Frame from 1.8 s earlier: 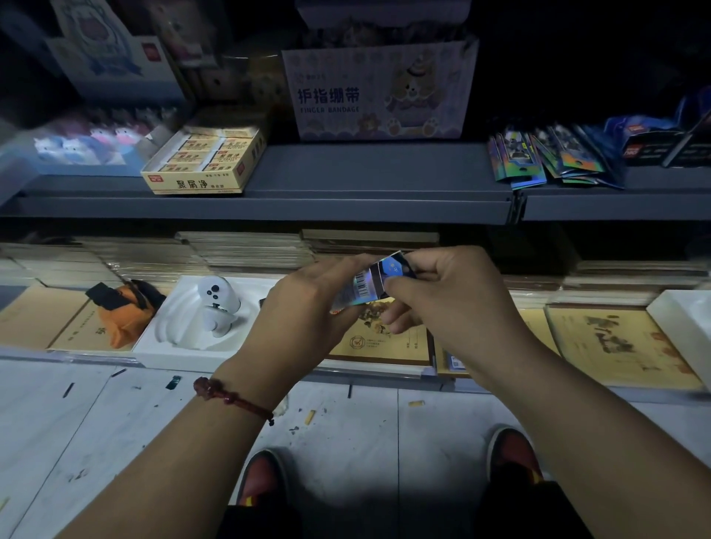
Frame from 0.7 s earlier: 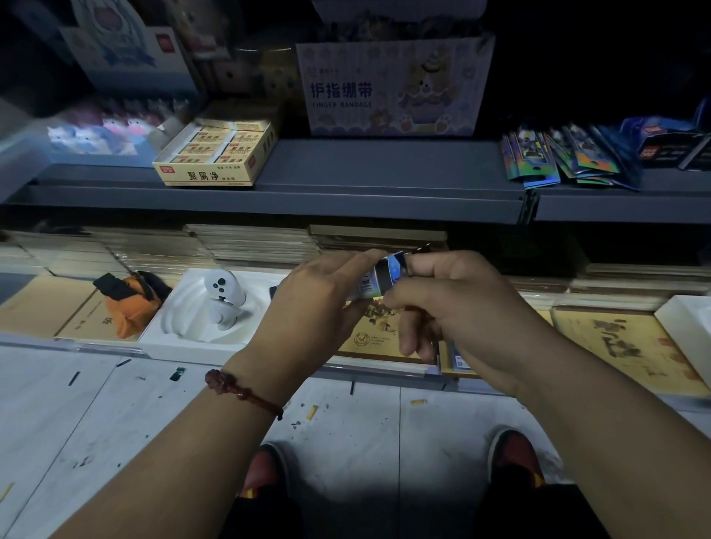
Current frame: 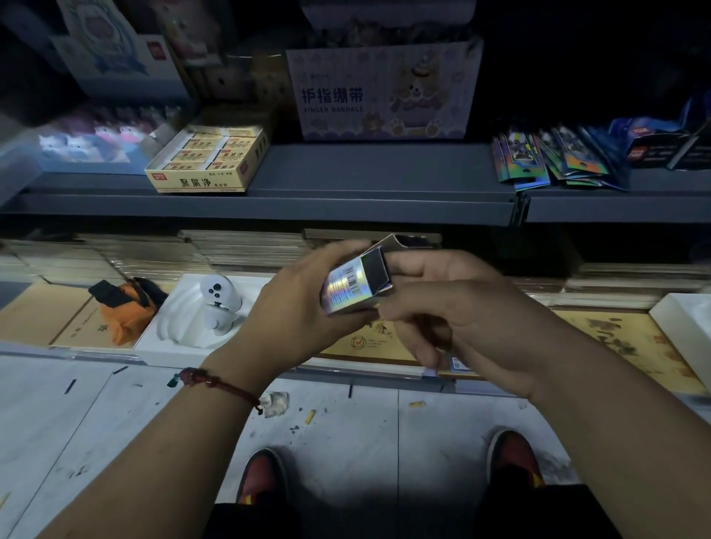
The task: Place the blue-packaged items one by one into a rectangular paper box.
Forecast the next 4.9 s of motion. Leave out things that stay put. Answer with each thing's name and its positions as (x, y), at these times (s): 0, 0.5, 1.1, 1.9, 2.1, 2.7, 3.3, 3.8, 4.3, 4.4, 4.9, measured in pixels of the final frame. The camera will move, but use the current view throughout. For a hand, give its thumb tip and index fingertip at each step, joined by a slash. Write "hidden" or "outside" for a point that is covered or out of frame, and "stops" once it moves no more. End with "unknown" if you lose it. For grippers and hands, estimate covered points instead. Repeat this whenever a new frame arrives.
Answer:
blue gel ink refill box: (349, 286) (360, 304) (360, 303) (344, 300) (358, 307) (372, 324) (378, 327) (368, 330) (421, 220) (421, 221) (411, 213)
left hand: (379, 307)/(369, 252) (375, 322)/(371, 277) (376, 327)/(374, 282) (385, 279)/(351, 254) (384, 266)/(344, 202) (392, 279)/(376, 238) (407, 286)/(366, 216) (388, 273)/(371, 232) (345, 269)/(361, 213) (350, 279)/(360, 212) (341, 252)/(338, 195)
right hand: (378, 310)/(343, 291) (395, 325)/(364, 312) (369, 332)/(350, 321) (423, 245)/(419, 231) (409, 239)/(402, 219) (412, 226)/(418, 221) (414, 230)/(403, 230) (393, 253)/(385, 233) (510, 193)/(505, 187) (508, 195)/(503, 190) (499, 196)/(497, 196)

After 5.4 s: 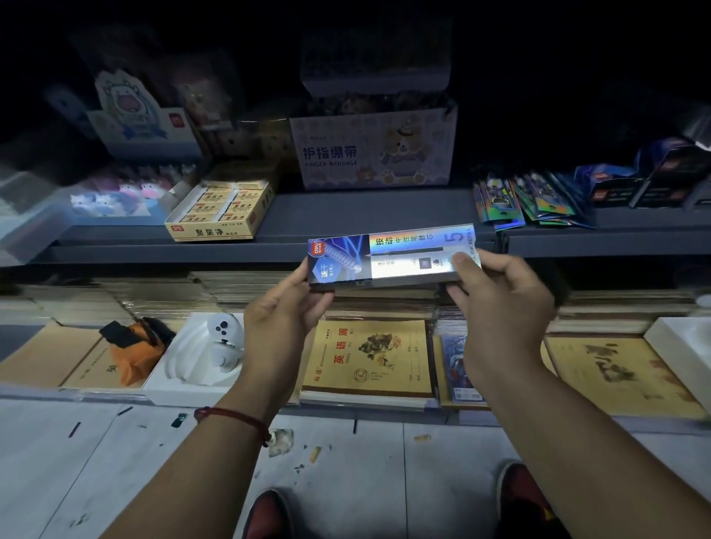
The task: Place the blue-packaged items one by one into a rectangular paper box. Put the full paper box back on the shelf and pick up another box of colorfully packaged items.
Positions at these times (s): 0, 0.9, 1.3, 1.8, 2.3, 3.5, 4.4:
blue gel ink refill box: (392, 257) (568, 201) (696, 167) (631, 161) (625, 160) (635, 155) (640, 145)
holographic paper box with white flap: hidden outside outside outside outside outside (598, 156)
left hand: (311, 287)/(319, 262) (636, 271)/(587, 191) outside (637, 177)/(627, 143) (616, 178)/(617, 136) (649, 173)/(632, 104) (644, 231)/(578, 160)
right hand: (460, 256)/(468, 255) (641, 224)/(621, 213) outside (641, 191)/(650, 172) (684, 176)/(678, 198) outside (586, 161)/(578, 157)

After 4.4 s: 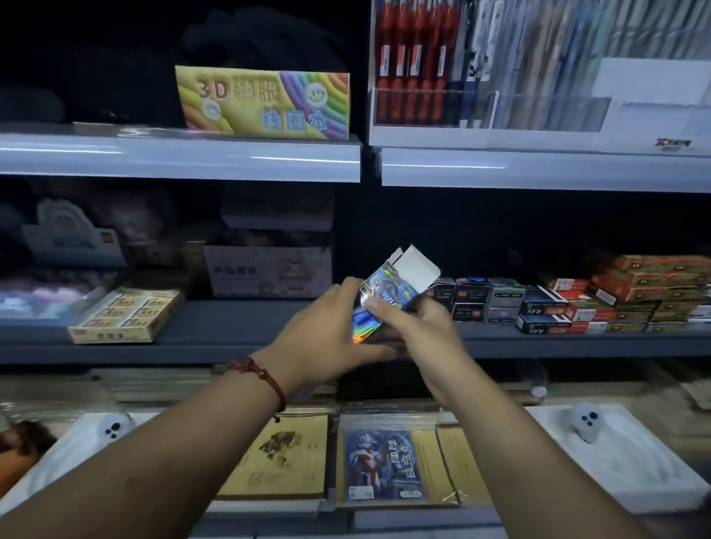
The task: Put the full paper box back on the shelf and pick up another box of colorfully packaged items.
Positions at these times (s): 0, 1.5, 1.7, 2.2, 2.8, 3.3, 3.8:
holographic paper box with white flap: (383, 298) (439, 329) (440, 332) (437, 339) (433, 342) (402, 335) (269, 442)
bunch of colorful holographic packets: hidden (383, 327) (370, 327) (369, 328) (379, 328) (329, 280) (201, 427)
left hand: (401, 349)/(374, 299) (364, 309)/(400, 306) (367, 307)/(378, 308) (367, 319)/(371, 319) (372, 321)/(384, 318) (346, 277)/(332, 280) (206, 392)/(203, 386)
right hand: (371, 302)/(375, 297) (445, 291)/(446, 290) (446, 293)/(446, 293) (444, 299)/(444, 298) (437, 302)/(437, 298) (407, 290)/(405, 287) (249, 378)/(241, 381)

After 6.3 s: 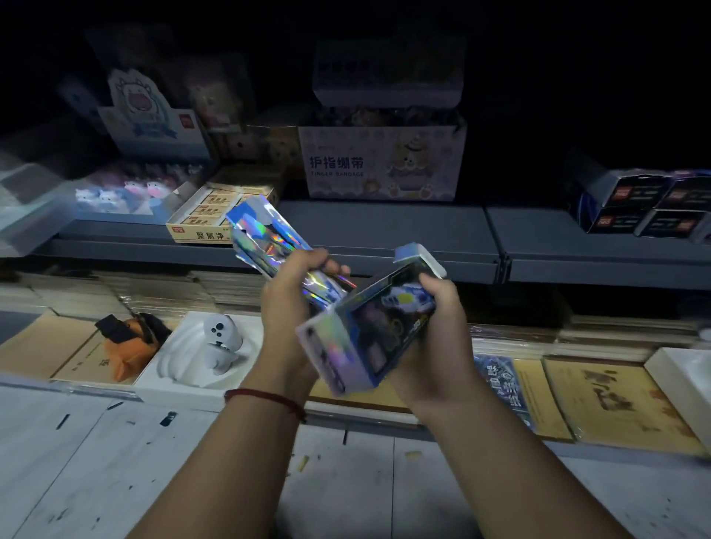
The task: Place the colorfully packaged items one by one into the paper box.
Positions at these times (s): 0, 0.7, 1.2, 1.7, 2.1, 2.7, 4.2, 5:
holographic paper box with white flap: (378, 322) (393, 339) (388, 343) (382, 341) (382, 369) (387, 380) (348, 347) (353, 378)
bunch of colorful holographic packets: (287, 253) (311, 328) (324, 342) (321, 342) (332, 349) (337, 353) (302, 335) (323, 346)
left hand: (334, 254)/(335, 266) (346, 284)/(327, 301) (376, 328)/(362, 311) (369, 330)/(360, 317) (376, 359)/(367, 334) (378, 384)/(368, 349) (339, 363)/(329, 330) (348, 377)/(341, 337)
right hand: (409, 272)/(375, 275) (382, 288)/(388, 278) (381, 288)/(378, 276) (374, 295)/(399, 258) (375, 304)/(369, 281) (416, 278)/(419, 280) (407, 290)/(428, 306) (349, 328)/(353, 331)

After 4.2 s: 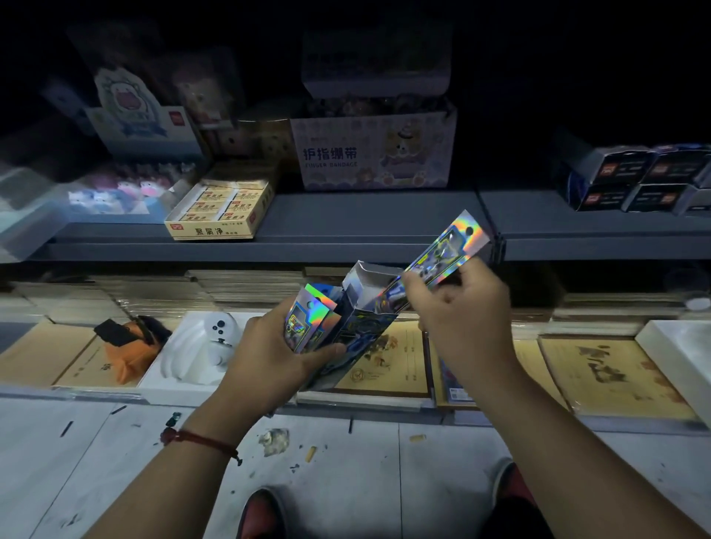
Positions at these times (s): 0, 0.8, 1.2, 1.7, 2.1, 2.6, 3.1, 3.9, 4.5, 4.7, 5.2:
holographic paper box with white flap: (353, 331) (359, 362) (365, 354) (360, 353) (358, 349) (373, 338) (366, 344) (345, 330) (364, 329) (366, 330) (363, 336)
bunch of colorful holographic packets: (308, 322) (328, 333) (333, 331) (333, 330) (335, 324) (335, 322) (329, 320) (301, 316) (322, 321) stops
slim holographic refill packet: hidden hidden hidden hidden hidden (349, 307) (365, 288) (465, 245) (411, 293) (404, 296) (377, 297)
left hand: (345, 348)/(333, 316) (354, 361)/(345, 323) (361, 357)/(350, 322) (357, 357)/(340, 336) (361, 349)/(347, 311) (367, 349)/(346, 312) (361, 347)/(346, 305) (339, 341)/(320, 320) (352, 350)/(338, 322) (353, 350)/(335, 319) (352, 351)/(334, 312)
right hand: (408, 272)/(429, 287) (354, 311)/(358, 314) (344, 317)/(360, 312) (334, 326)/(352, 327) (351, 302)/(349, 305) (389, 268)/(386, 273) (363, 286)/(373, 293) (492, 231)/(487, 239) (419, 289)/(438, 296) (408, 291)/(436, 267) (390, 302)/(389, 302)

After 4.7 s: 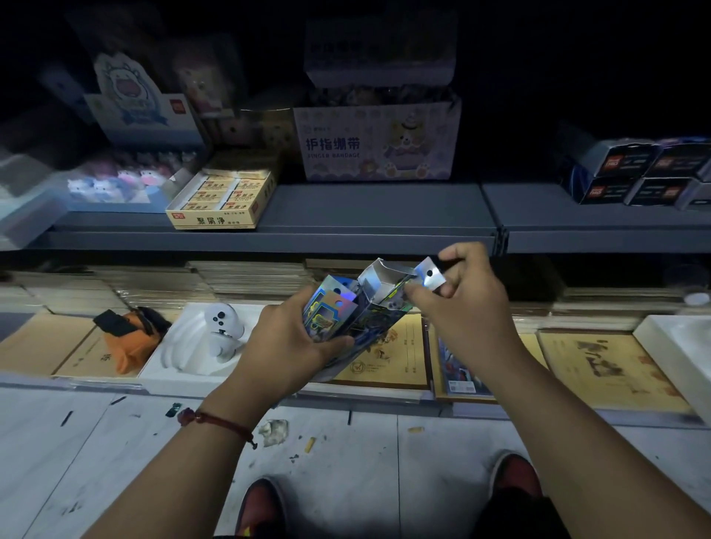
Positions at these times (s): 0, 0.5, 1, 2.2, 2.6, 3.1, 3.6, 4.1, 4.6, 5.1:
holographic paper box with white flap: (369, 320) (365, 326) (359, 341) (358, 348) (350, 324) (366, 321) (361, 316) (355, 336) (354, 345) (370, 329)
bunch of colorful holographic packets: (328, 311) (329, 311) (333, 313) (328, 300) (310, 305) (323, 307) (321, 306) (329, 314) (332, 318) (328, 313)
slim holographic refill packet: (407, 287) (380, 287) hidden hidden hidden hidden hidden hidden hidden hidden
slim holographic refill packet: hidden hidden hidden (369, 282) (477, 235) (456, 245) (395, 288) hidden hidden hidden
right hand: (411, 282)/(439, 258) (393, 292)/(392, 292) (356, 318)/(348, 298) (361, 291)/(371, 291) (474, 231)/(482, 235) (444, 248)/(448, 253) (411, 268)/(430, 261) (354, 312)/(350, 310) (346, 312)/(357, 319) (405, 256)/(409, 269)

